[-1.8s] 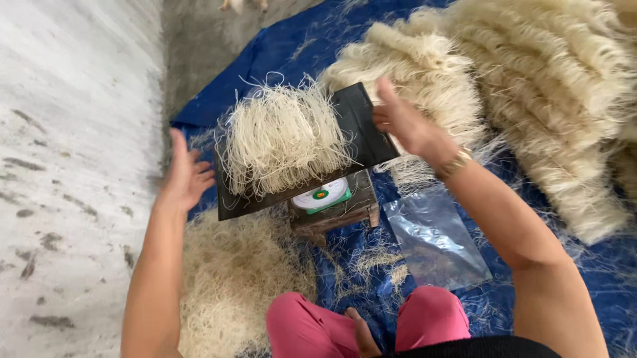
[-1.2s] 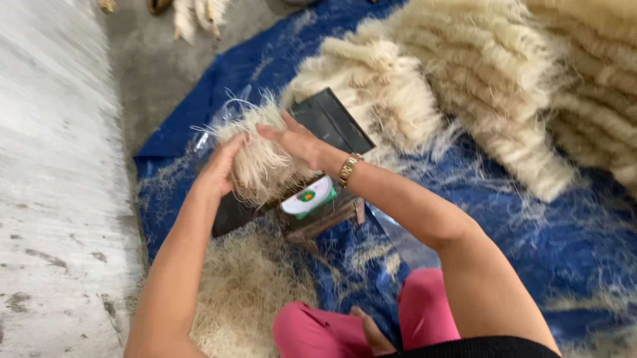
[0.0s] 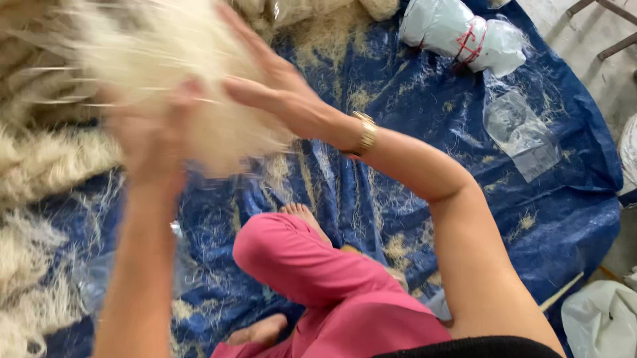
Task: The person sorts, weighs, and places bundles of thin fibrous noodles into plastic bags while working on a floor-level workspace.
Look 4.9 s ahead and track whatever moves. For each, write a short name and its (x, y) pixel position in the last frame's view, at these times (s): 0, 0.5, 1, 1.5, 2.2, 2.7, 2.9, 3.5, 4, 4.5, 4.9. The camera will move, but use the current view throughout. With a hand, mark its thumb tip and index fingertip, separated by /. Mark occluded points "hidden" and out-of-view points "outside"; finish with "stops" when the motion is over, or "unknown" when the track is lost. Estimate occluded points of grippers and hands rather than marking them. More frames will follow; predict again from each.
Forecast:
large bundle of dried noodles: (184, 80) (354, 92) (360, 113) (355, 124) (201, 150) stops
small bundle of straight dried noodles: hidden hidden hidden hidden hidden hidden hidden (86, 139) (92, 136) (53, 147) (32, 88)
left hand: (194, 87)/(144, 58) (372, 110)/(342, 76) (382, 128)/(350, 117) (379, 128)/(355, 120) (262, 214)/(256, 201) (163, 328)/(166, 317) (162, 270)/(161, 263) (41, 236)/(51, 235) (89, 169)/(86, 147) (76, 197)/(62, 172) (104, 171)/(103, 154)
right hand: (226, 92)/(223, 16) (371, 115)/(383, 94) (376, 133)/(385, 118) (390, 127)/(401, 112) (298, 144)/(291, 133) (203, 179)/(207, 171) (148, 166)/(142, 151) (93, 156)/(105, 114) (86, 156)/(92, 112) (54, 154)/(59, 124) (36, 96)/(20, 64)

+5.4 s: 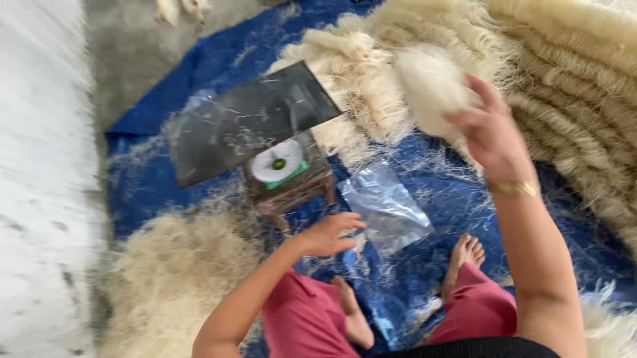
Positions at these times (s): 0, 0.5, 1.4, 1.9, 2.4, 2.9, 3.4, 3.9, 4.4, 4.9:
small bundle of straight dried noodles: (434, 89) (246, 114) (249, 125) (254, 126) (252, 125) (252, 125) (242, 125) (245, 127) stops
left hand: (356, 247)/(368, 231) (226, 139)/(216, 130) (209, 137)/(199, 142) (217, 133)/(203, 138) (174, 192)/(165, 191) (172, 205)/(163, 201) (292, 144)/(283, 132) (304, 138)/(293, 126) (300, 138)/(289, 139) (297, 120)/(289, 123)
right hand: (448, 121)/(461, 81) (235, 134)/(248, 87) (274, 115)/(284, 93) (274, 115)/(287, 86) (394, 147)/(398, 133) (437, 197)/(440, 188) (281, 133)/(282, 95) (290, 124)/(296, 93) (304, 105)/(299, 89) (295, 97)/(287, 85)

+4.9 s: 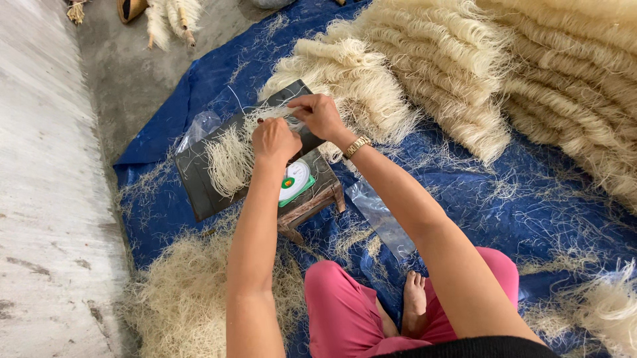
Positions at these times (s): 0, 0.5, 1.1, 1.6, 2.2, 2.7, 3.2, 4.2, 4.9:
wisp of noodle strands: (274, 111) (274, 106) (431, 113) (534, 117) (505, 156) (505, 163) (505, 163) hidden hidden
left hand: (292, 137)/(285, 140) (286, 143)/(280, 140) (273, 145)/(276, 147) (268, 130)/(273, 125) (175, 259)/(174, 260) (175, 228)/(164, 220) (236, 208)/(203, 164) (135, 291)/(111, 284) (216, 280)/(187, 289)
right hand: (288, 116)/(279, 106) (290, 103)/(282, 94) (346, 13)/(356, 25) (549, 130)/(560, 116) (490, 159)/(501, 157) (441, 127)/(440, 122) (263, 173)/(236, 144) (411, 191)/(398, 165) (490, 230)/(500, 221)

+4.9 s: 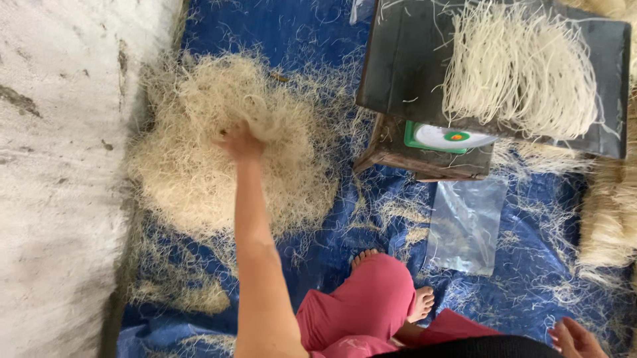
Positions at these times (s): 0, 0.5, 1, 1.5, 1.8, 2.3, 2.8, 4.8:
handful of tangled noodles: (254, 117) (175, 130) (175, 149) (175, 164) (174, 187) (212, 155) (179, 74) (237, 97)
left hand: (274, 139)/(241, 122) (173, 156)/(150, 121) (261, 206)/(204, 167) (172, 194)/(162, 177) (182, 209)/(124, 152) (257, 188)/(191, 169) (237, 191)/(196, 181) (143, 301)/(132, 308)
right hand: (557, 327)/(567, 325) (548, 299)/(551, 291) (496, 263)/(502, 246) (271, 218)/(243, 183) (188, 212)/(163, 141) (240, 152)/(226, 140) (219, 116)/(215, 77) (254, 124)/(255, 129)

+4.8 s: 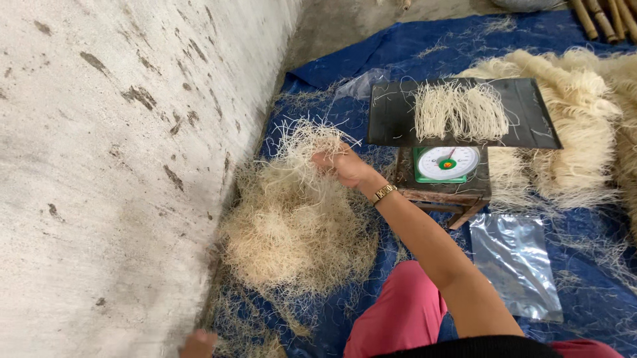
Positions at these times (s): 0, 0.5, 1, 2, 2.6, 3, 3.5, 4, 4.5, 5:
handful of tangled noodles: (307, 147) (398, 24) (464, 80) (465, 114) stops
small clump of tangled noodles: hidden hidden hidden hidden hidden hidden hidden (230, 225) (257, 218) (316, 222)
right hand: (315, 161)/(315, 165) (417, 37)/(406, 15) (477, 106)/(459, 75) (505, 113)/(499, 100) (577, 326)/(567, 317) (590, 324)/(583, 312) (331, 229)/(316, 216) (325, 252)/(311, 245) (296, 237)/(291, 205) (316, 223)/(332, 202)

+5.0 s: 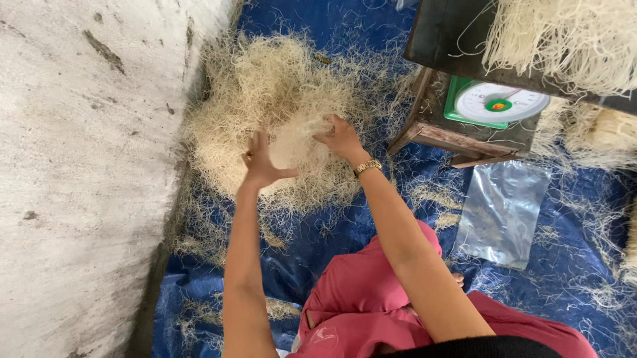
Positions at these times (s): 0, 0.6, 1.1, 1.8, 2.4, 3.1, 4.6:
small clump of tangled noodles: (304, 134) (293, 137) (330, 61) outside outside outside hidden
left hand: (310, 179)/(266, 128) (278, 153)/(274, 126) (271, 160)/(254, 140) (320, 152)/(315, 132) (587, 4)/outside outside (578, 195)/(574, 191)
right hand: (303, 138)/(327, 112) (318, 122)/(311, 122) (334, 75)/(335, 58) outside outside outside outside

